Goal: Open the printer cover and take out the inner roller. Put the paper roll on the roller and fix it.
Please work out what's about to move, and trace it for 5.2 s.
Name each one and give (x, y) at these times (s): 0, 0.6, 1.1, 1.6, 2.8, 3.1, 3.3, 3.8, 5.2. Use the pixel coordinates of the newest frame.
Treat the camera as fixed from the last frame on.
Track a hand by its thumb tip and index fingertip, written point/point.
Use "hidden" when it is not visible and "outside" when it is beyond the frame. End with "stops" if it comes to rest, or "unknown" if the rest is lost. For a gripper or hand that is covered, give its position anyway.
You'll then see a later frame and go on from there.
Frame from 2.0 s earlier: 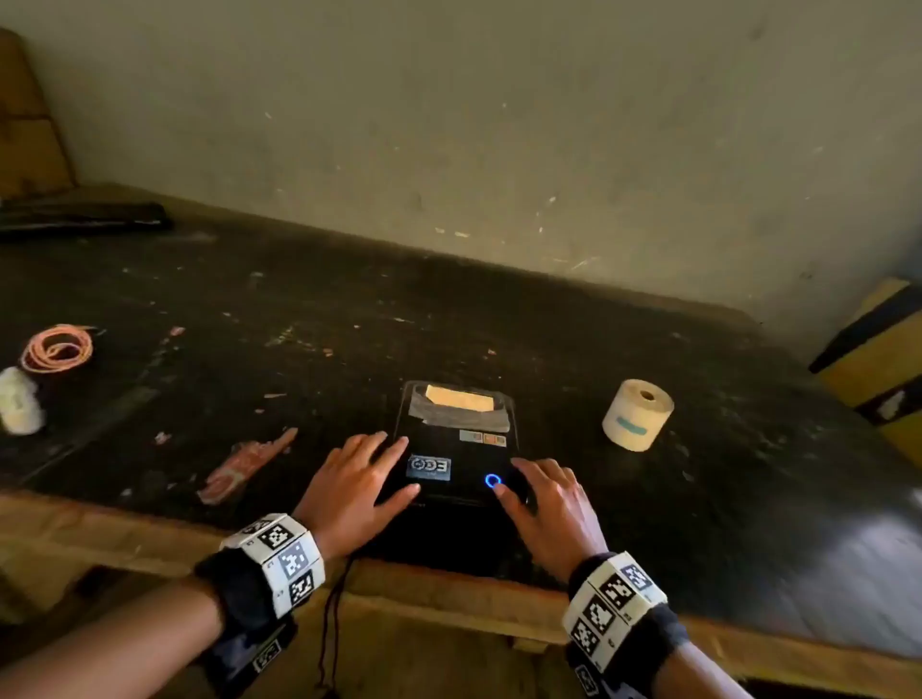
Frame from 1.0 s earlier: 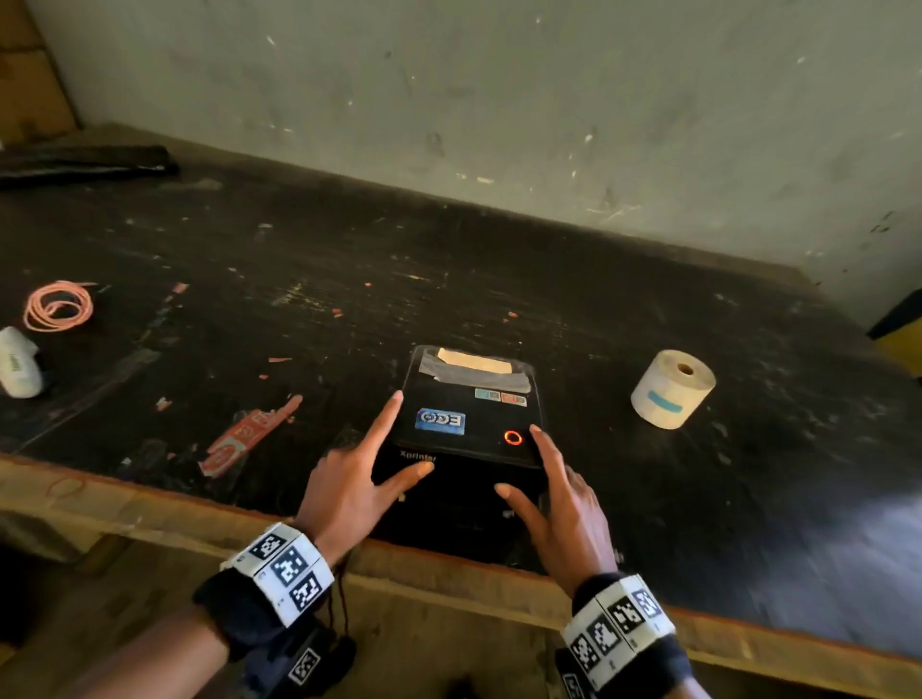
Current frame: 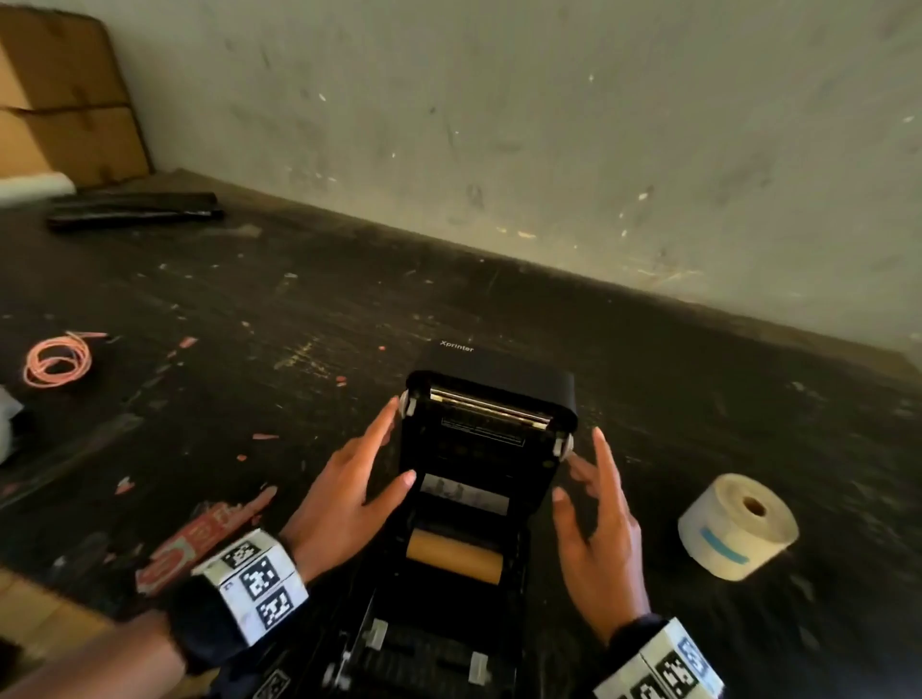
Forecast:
brown cardboard core tube: (454, 556) (454, 556) (538, 573) (732, 649) (742, 670) (743, 669) (785, 688) (689, 664) (741, 679)
black roller spindle rod: hidden hidden (462, 543) (687, 614) (764, 679) (765, 677) (788, 690) outside outside
black roller end plate: hidden (404, 528) (495, 517) (685, 587) hidden hidden hidden hidden hidden
black roller end plate: hidden (504, 561) (586, 581) (800, 682) (824, 691) outside outside outside outside
left hand: (417, 475)/(395, 394) (396, 567)/(426, 506) (502, 550)/(502, 496) (708, 616)/(683, 570) (744, 680)/(733, 641) (745, 676)/(731, 633) (791, 693)/(781, 650) (676, 623)/(670, 618) (734, 695)/(727, 644)
right hand: (552, 497)/(597, 428) (488, 596)/(513, 513) (572, 623)/(565, 557) outside/(781, 665) outside/(808, 686) outside/(812, 685) outside outside outside/(804, 698)

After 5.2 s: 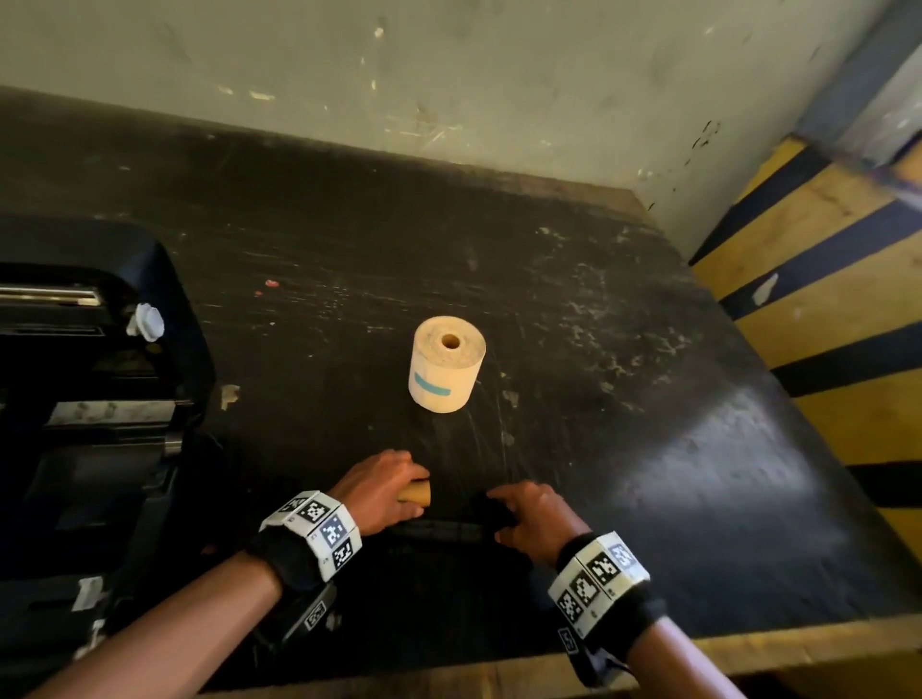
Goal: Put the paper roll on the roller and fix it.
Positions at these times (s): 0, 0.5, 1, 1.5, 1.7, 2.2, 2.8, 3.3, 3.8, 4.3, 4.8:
white paper roll: (447, 365) (446, 361) (445, 365) (436, 423) (437, 425) stops
light blue tape strip: (431, 386) (434, 383) (435, 377) (441, 411) (443, 414) (446, 432) (447, 433) (457, 422) (511, 458) (523, 475) (526, 475)
left hand: (427, 506)/(433, 467) (426, 403)/(393, 349) (447, 390)/(424, 341) (438, 434)/(432, 374) (440, 437)/(432, 379) (437, 465)/(432, 404) (433, 470)/(430, 411) (435, 443)/(430, 385) (431, 436)/(427, 381) (426, 445)/(431, 382) (419, 455)/(432, 389)
right hand: (499, 530)/(487, 486) (466, 380)/(456, 330) (457, 365)/(453, 322) (469, 416)/(469, 378) (467, 407)/(459, 371) (452, 413)/(444, 407) (444, 415)/(444, 410) (461, 421)/(459, 417) (511, 452)/(510, 429) (517, 463)/(510, 443) (477, 538)/(477, 508)

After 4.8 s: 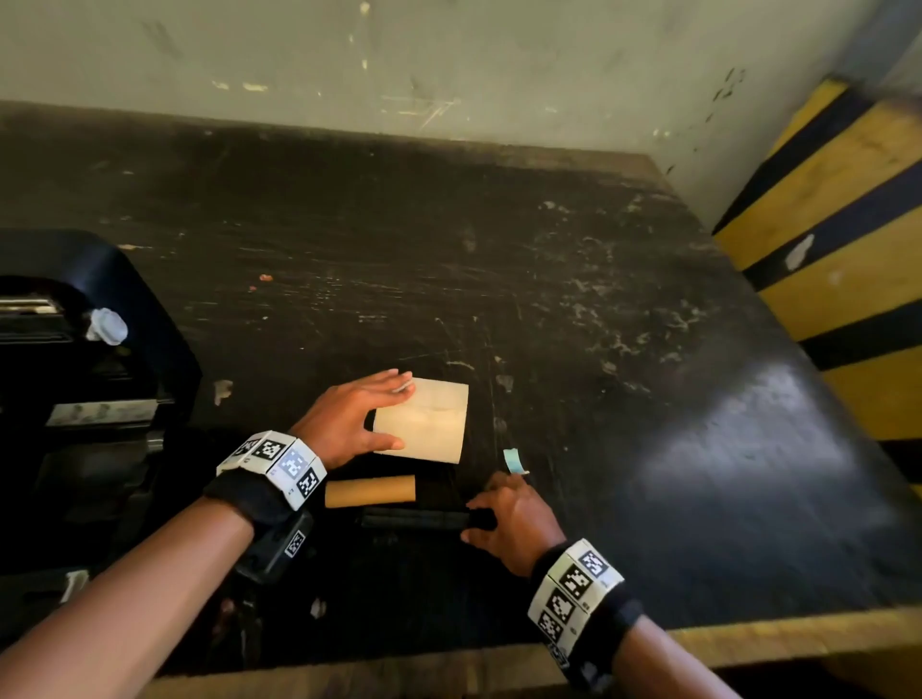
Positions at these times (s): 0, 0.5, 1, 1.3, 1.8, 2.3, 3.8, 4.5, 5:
black roller spindle rod: (422, 519) (442, 517) (518, 475) (511, 465) (488, 452) (469, 424) (471, 425) hidden hidden
black roller end plate: hidden hidden hidden hidden hidden hidden (501, 421) (475, 410) (473, 382)
left hand: (401, 444)/(413, 378) (391, 441)/(417, 381) (385, 432)/(422, 380) (383, 436)/(421, 381) (387, 439)/(418, 384) (397, 438)/(419, 384) (402, 431)/(418, 373) (409, 419)/(422, 368) (415, 422)/(423, 367)
right hand: (461, 527)/(465, 495) (492, 525)/(495, 507) (564, 486)/(572, 473) (548, 476)/(556, 467) (520, 471)/(524, 462) (471, 434)/(466, 418) (496, 436)/(490, 424) (483, 426)/(471, 393) (458, 382)/(471, 362)

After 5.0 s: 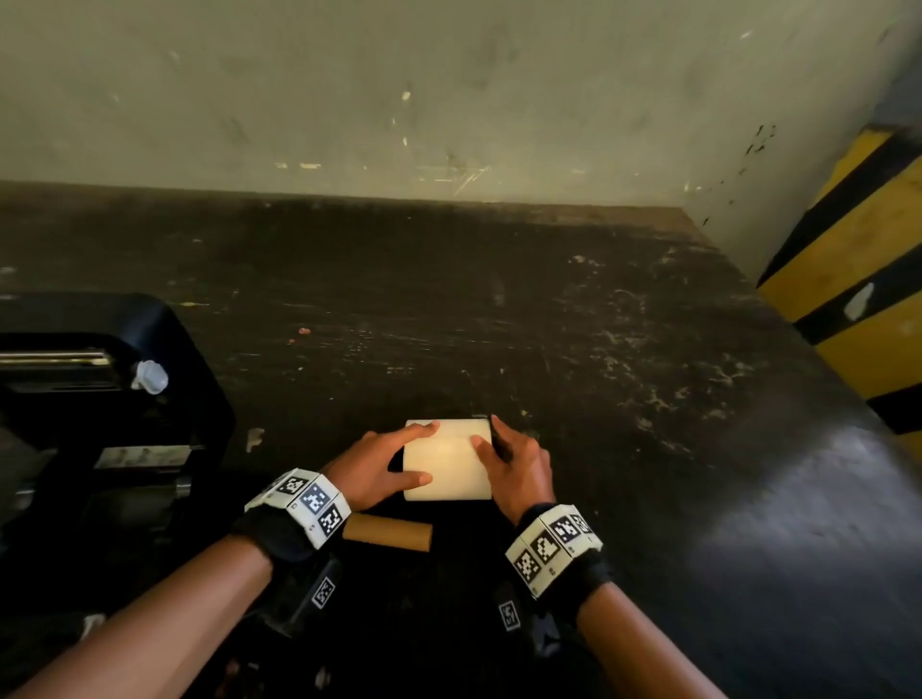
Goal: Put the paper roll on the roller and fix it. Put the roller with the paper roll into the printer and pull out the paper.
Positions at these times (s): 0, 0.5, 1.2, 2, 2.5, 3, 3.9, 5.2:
black roller end plate: hidden hidden hidden (390, 436) (404, 451) (401, 450) (397, 447) hidden
left hand: (432, 476)/(443, 420) (317, 503)/(317, 475) (308, 528)/(297, 495) (382, 444)/(386, 456) (395, 453)/(407, 428) (425, 445)/(418, 409) (426, 450)/(412, 410) (424, 455)/(418, 414)
right hand: (477, 436)/(493, 415) (475, 433)/(491, 413) (476, 440)/(495, 416) (477, 439)/(490, 417) (477, 439)/(491, 419) (476, 432)/(481, 424) (479, 411)/(469, 411) (476, 441)/(479, 436)

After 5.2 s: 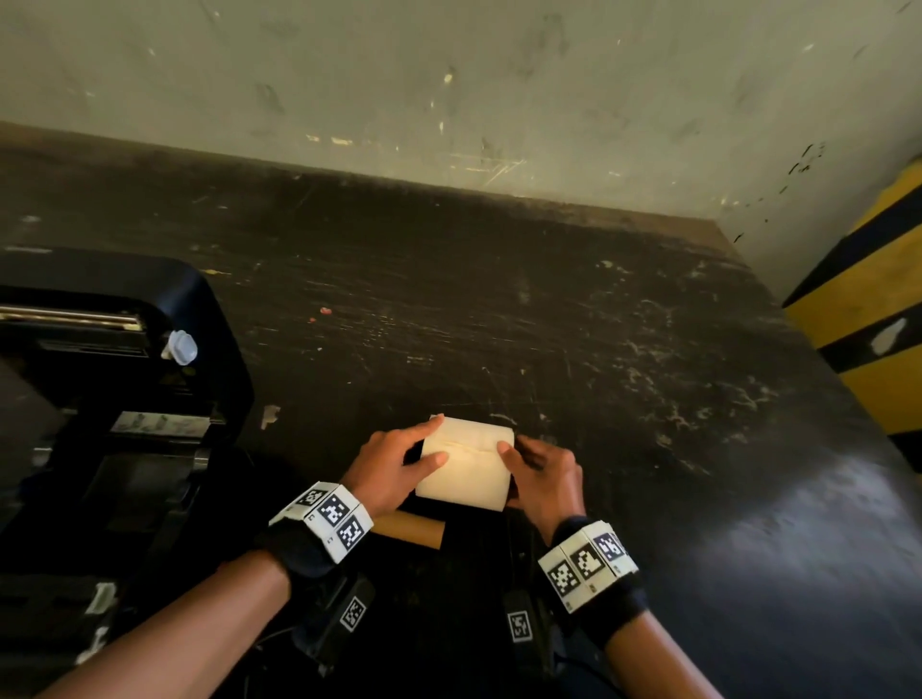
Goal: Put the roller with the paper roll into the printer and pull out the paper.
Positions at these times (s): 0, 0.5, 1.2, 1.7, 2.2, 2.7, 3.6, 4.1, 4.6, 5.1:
white paper roll: (465, 463) (396, 470) outside (53, 501) (39, 500) (42, 497) (37, 494) (55, 496) (45, 513) (45, 513)
black roller end plate: (516, 450) (456, 442) (76, 454) (124, 466) hidden hidden hidden hidden hidden (112, 504)
left hand: (445, 453)/(441, 409) (365, 475)/(359, 413) outside outside/(24, 442) outside/(27, 440) outside/(24, 439) outside/(9, 432) (3, 513)/(23, 436) outside/(13, 461) outside/(13, 466)
right hand: (499, 444)/(502, 438) (440, 462)/(449, 420) (59, 470)/(98, 420) (93, 478)/(152, 434) (99, 476)/(130, 444) (100, 482)/(131, 446) (98, 484)/(132, 445) (113, 490)/(147, 449) (104, 507)/(135, 463) (128, 528)/(187, 467)

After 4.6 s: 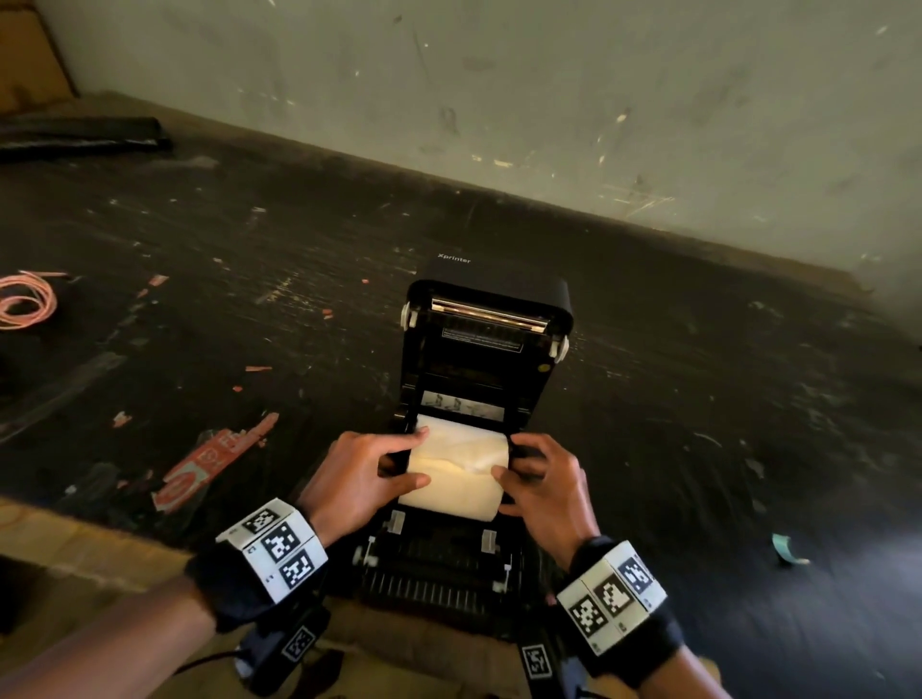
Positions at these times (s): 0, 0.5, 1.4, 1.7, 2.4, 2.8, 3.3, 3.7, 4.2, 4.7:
left hand: (431, 477)/(425, 423) (426, 483)/(426, 427) (432, 462)/(429, 416) (432, 464)/(427, 423) (416, 473)/(427, 455) (414, 484)/(424, 460) (415, 482)/(416, 467) (416, 485)/(412, 470) (416, 494)/(411, 480) (413, 498)/(408, 479)
right hand: (497, 469)/(506, 438) (518, 490)/(535, 446) (508, 458)/(505, 442) (505, 457)/(512, 438) (488, 484)/(505, 487) (486, 491)/(500, 497) (488, 503)/(508, 470) (491, 514)/(509, 470) (486, 517)/(514, 454) (482, 515)/(529, 445)

